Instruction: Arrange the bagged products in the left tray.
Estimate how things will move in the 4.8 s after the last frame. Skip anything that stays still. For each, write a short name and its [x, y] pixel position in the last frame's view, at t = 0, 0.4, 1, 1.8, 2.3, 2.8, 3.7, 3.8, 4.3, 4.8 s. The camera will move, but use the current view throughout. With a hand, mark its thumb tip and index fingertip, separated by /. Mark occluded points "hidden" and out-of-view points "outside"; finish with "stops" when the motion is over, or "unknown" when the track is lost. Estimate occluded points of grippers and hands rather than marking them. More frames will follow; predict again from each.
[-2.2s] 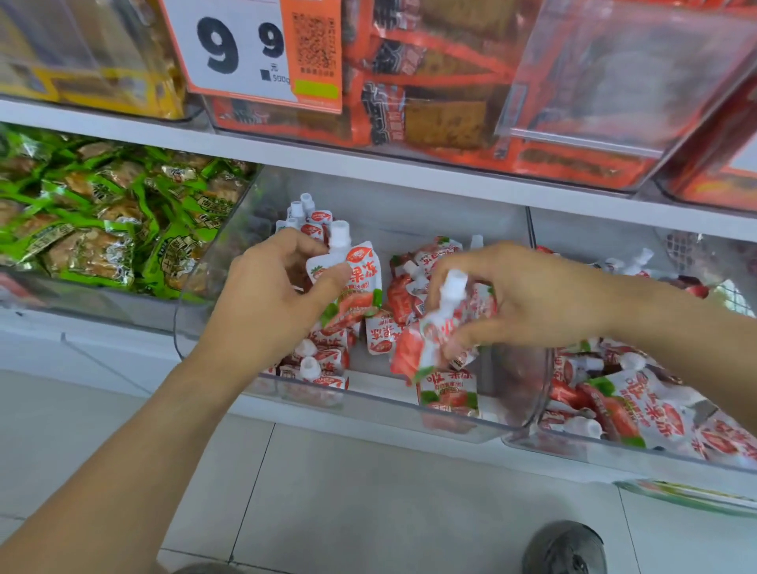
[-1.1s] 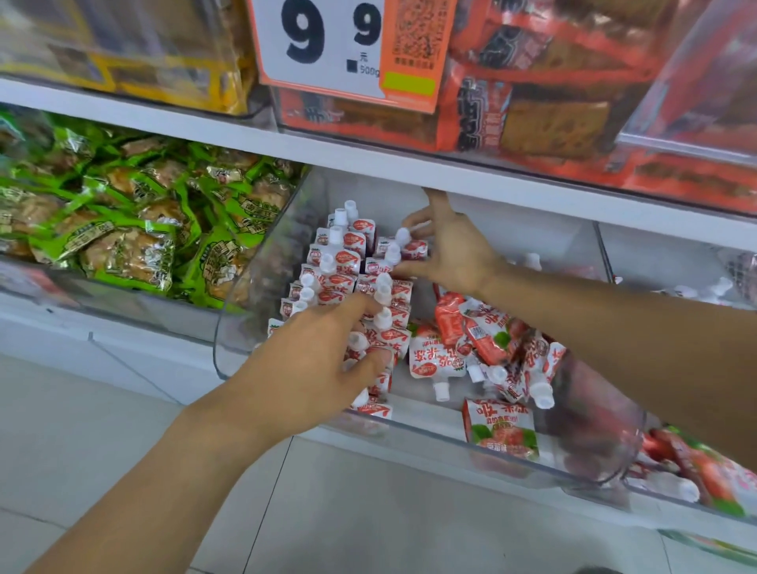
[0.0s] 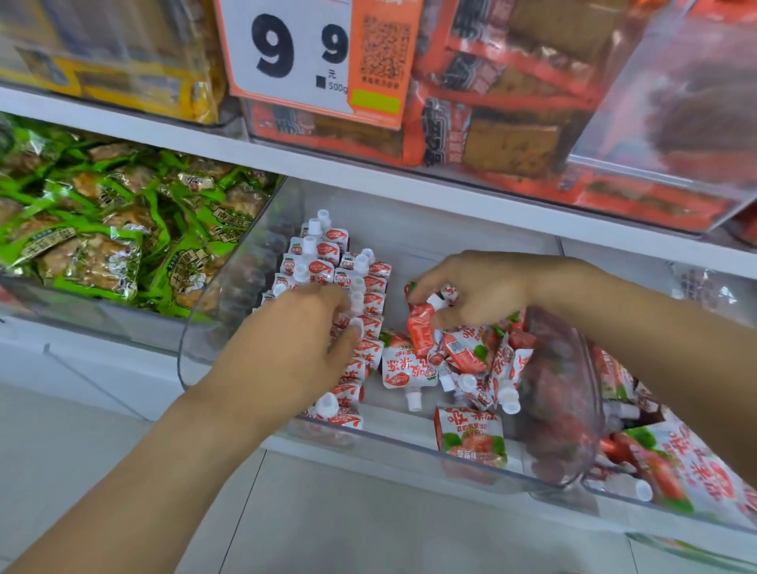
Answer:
red and white jelly pouch: [428, 310] [435, 304] [404, 232] [375, 252] stops
red and white jelly pouch: hidden hidden hidden hidden hidden [487, 346] [406, 359] [402, 358] [415, 338] [446, 366]
red and white jelly pouch: [471, 434] [471, 434] [471, 434] [471, 434] [471, 434] [471, 434] [475, 433] [480, 431] [480, 415] [512, 398]
left hand: [363, 320]/[353, 308] [380, 282]/[374, 230] [389, 285]/[389, 247] [386, 286]/[382, 236] [465, 351]/[462, 344] [496, 390]/[462, 317] [424, 364]/[400, 338] [419, 363]/[396, 338] [437, 336]/[407, 316] [505, 432]/[482, 356]
right hand: [429, 323]/[410, 302] [444, 338]/[441, 323] [398, 239]/[410, 220] [399, 264]/[372, 249] [503, 409]/[497, 359] [485, 316]/[493, 329] [502, 466]/[449, 418] [499, 462]/[456, 409] [467, 437]/[458, 392] [509, 424]/[510, 374]

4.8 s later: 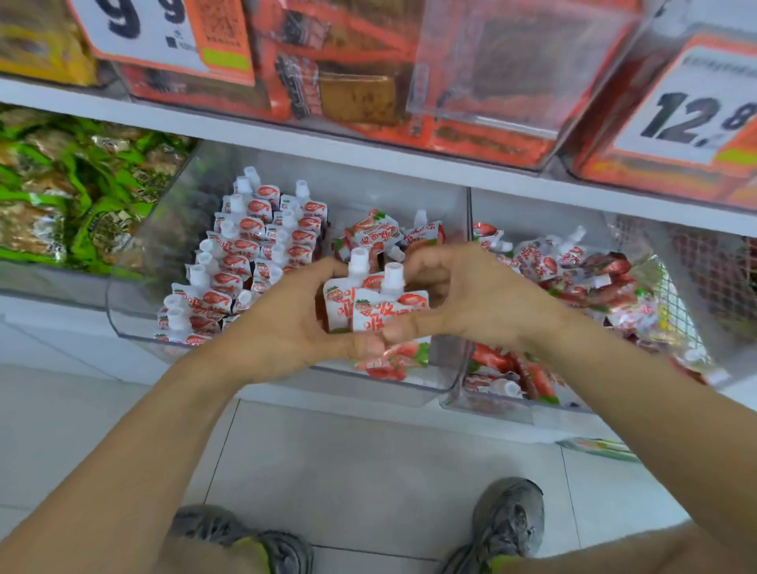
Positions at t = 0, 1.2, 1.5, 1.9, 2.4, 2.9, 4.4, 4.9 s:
red and white jelly pouch: [350, 301] [388, 346] [385, 349] [385, 353] [396, 347] [408, 356] stops
red and white jelly pouch: [392, 320] [394, 373] [387, 370] [394, 375] stops
red and white jelly pouch: hidden [412, 302] [412, 302] [404, 311] [399, 294] [404, 320] [398, 324] [399, 333]
red and white jelly pouch: hidden [362, 255] [362, 255] [362, 255] [362, 255] [362, 255] [359, 275] [391, 291]
left hand: [384, 347]/[375, 289] [374, 359]/[401, 332] [379, 356]/[414, 355] [391, 331]/[420, 313] [382, 285]/[388, 288] [412, 330]/[409, 322] [335, 295]/[368, 273] [402, 290]/[394, 290]
right hand: [385, 339]/[394, 301] [444, 353]/[458, 318] [387, 364]/[392, 326] [414, 364]/[411, 356] [456, 349]/[432, 349] [453, 337]/[471, 301] [428, 324]/[419, 337] [419, 317]/[400, 314]

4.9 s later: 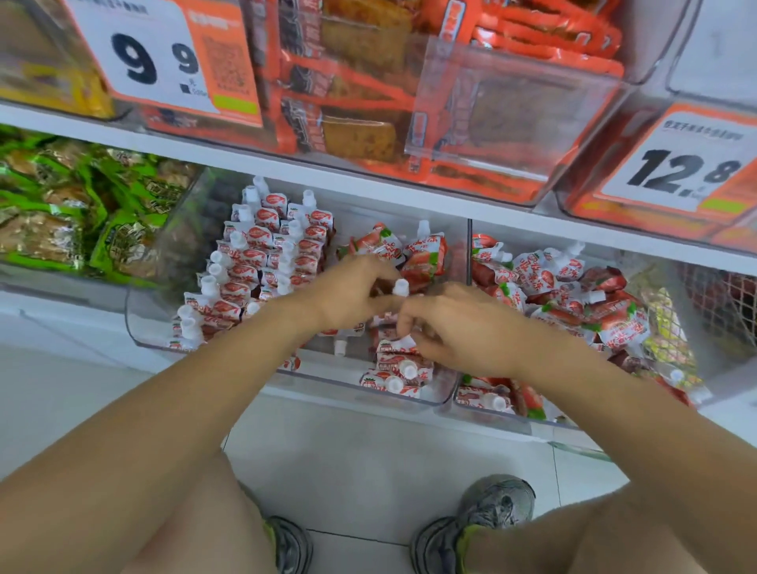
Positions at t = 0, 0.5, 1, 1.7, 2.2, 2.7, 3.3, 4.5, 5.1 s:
red and white jelly pouch: [389, 308] [406, 332] [394, 322] [396, 326] [405, 325] stops
red and white jelly pouch: [346, 321] [346, 321] [346, 321] [354, 322] [393, 306] [400, 303] stops
red and white jelly pouch: [426, 253] [426, 253] [426, 253] [426, 253] [426, 253] [418, 257] [388, 241] [400, 255] [399, 274]
red and white jelly pouch: [376, 245] [376, 245] [376, 245] [376, 245] [376, 245] [376, 245] [352, 248] [333, 239] [338, 242]
left hand: [401, 303]/[393, 302] [407, 328]/[416, 330] [342, 356]/[379, 298] [344, 324]/[369, 291] [395, 299]/[400, 297] [396, 292]/[408, 288] [322, 228]/[321, 221] [332, 231]/[305, 209] [327, 223]/[301, 228]
right hand: [415, 333]/[398, 329] [411, 342]/[410, 309] [406, 351]/[390, 307] [409, 348]/[390, 317] [415, 305]/[403, 294] [424, 277]/[398, 231] [369, 266]/[386, 224] [393, 261]/[410, 241] [383, 276]/[397, 268]

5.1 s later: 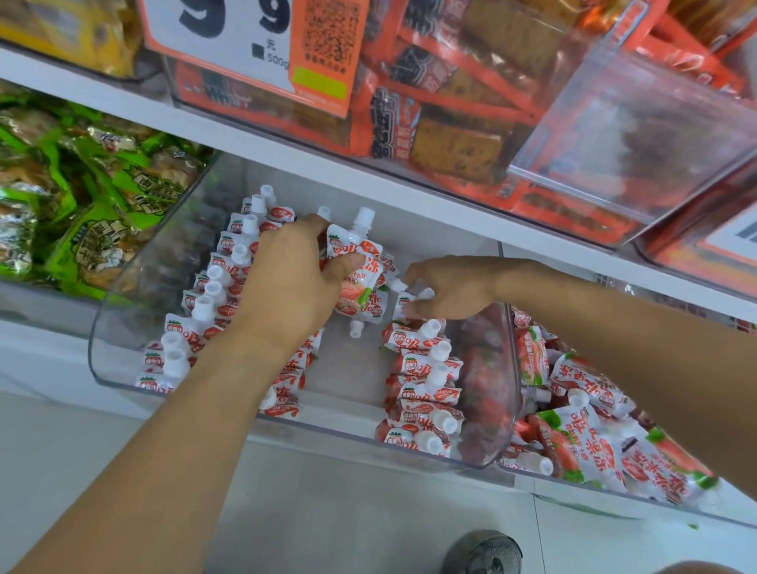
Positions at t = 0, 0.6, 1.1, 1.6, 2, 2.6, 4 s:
red and white jelly pouch: [412, 308] [400, 319] [409, 327] [419, 324] [422, 323] [437, 325] [437, 325]
red and white jelly pouch: [354, 267] [363, 266] [367, 268] [392, 266] [437, 290] [438, 310] [444, 308]
red and white jelly pouch: hidden hidden hidden hidden [364, 254] [364, 254] [439, 291]
left hand: [362, 245]/[330, 248] [372, 253]/[352, 243] [370, 255]/[354, 237] [401, 261]/[397, 242] [438, 303]/[444, 281] [411, 297]/[431, 310] [431, 286]/[442, 283]
right hand: [404, 310]/[414, 301] [369, 300]/[420, 310] [400, 330]/[393, 320] [433, 340]/[444, 345] [437, 338]/[437, 339] [494, 338]/[505, 303] [496, 299]/[492, 292]

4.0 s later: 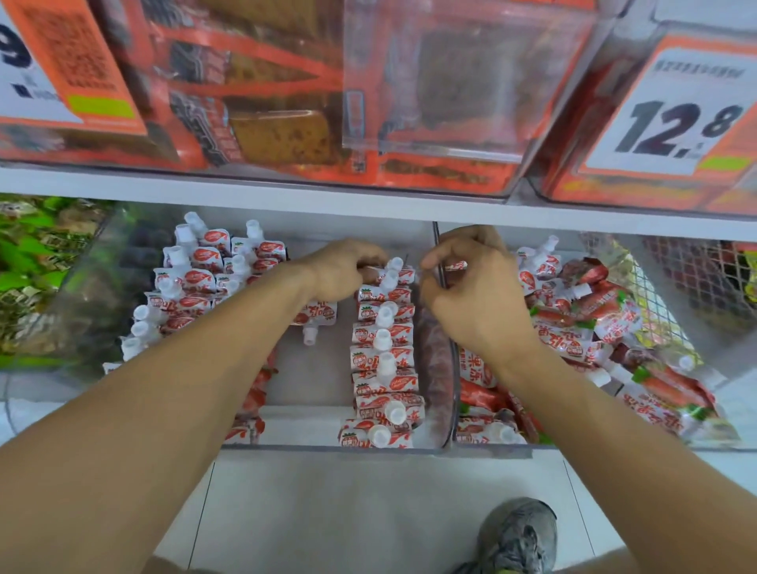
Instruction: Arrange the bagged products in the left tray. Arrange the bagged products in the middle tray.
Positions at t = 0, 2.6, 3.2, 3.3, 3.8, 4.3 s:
red and white jelly pouch: [392, 276] [393, 276] [392, 274] [394, 274] [417, 285] hidden
red and white jelly pouch: [315, 314] [375, 260] [385, 260] [387, 260] [419, 268] hidden
left hand: [379, 273]/[393, 267] [377, 264]/[391, 273] [393, 271]/[380, 255] [387, 271]/[371, 255] [410, 388]/[370, 386] [547, 422]/[527, 379]
right hand: [431, 273]/[424, 267] [412, 246]/[386, 239] [431, 274]/[420, 261] [428, 277]/[421, 254] [468, 341]/[467, 316] [538, 431]/[519, 360]

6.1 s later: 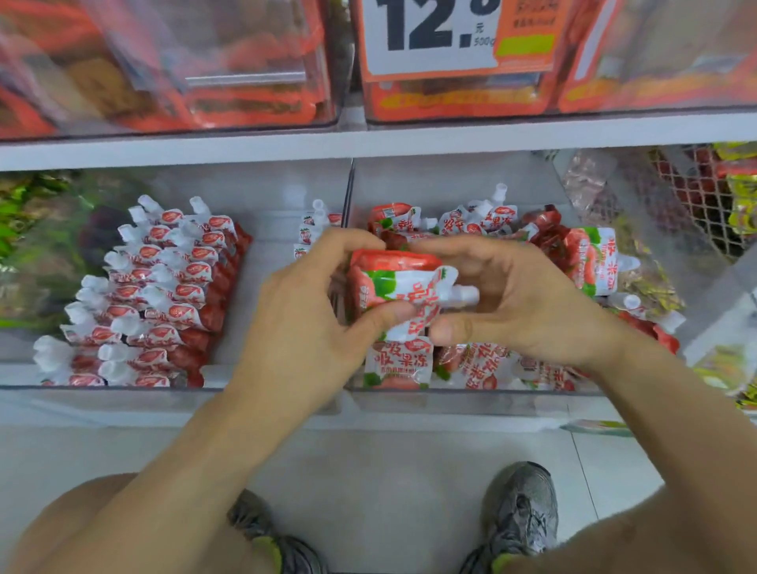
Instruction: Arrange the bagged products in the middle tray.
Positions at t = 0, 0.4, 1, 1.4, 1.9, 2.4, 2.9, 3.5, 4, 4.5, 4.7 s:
red and white jelly pouch: [400, 290] [501, 276] [419, 356] [418, 356] [420, 359] [420, 360] [421, 362] [421, 360] [423, 359] hidden hidden
red and white jelly pouch: [399, 362] [410, 362] [429, 381] [422, 378] [422, 378] [422, 378] [422, 378] [422, 378] [422, 378] hidden hidden
red and white jelly pouch: [422, 270] [422, 270] [422, 270] [422, 270] [425, 266] [454, 260] hidden hidden hidden hidden hidden
red and white jelly pouch: hidden hidden hidden hidden hidden hidden [401, 309] [391, 329] [420, 333] stops
left hand: [424, 309]/[392, 244] [398, 337]/[411, 310] [417, 383]/[414, 373] [394, 431]/[412, 334] [424, 402]/[425, 330] [432, 415]/[424, 353] [427, 413]/[419, 363] [435, 411]/[425, 346] [392, 386]/[408, 354] [417, 380]/[419, 360] [418, 393]/[418, 365]
right hand: [429, 327]/[409, 267] [519, 277]/[508, 263] [416, 358]/[411, 339] [430, 334]/[414, 324] [409, 305]/[388, 231] [431, 273]/[424, 251] [418, 329]/[405, 287] [399, 335]/[384, 319] [454, 259]/[445, 232] [380, 297]/[367, 259] [395, 239]/[387, 243]

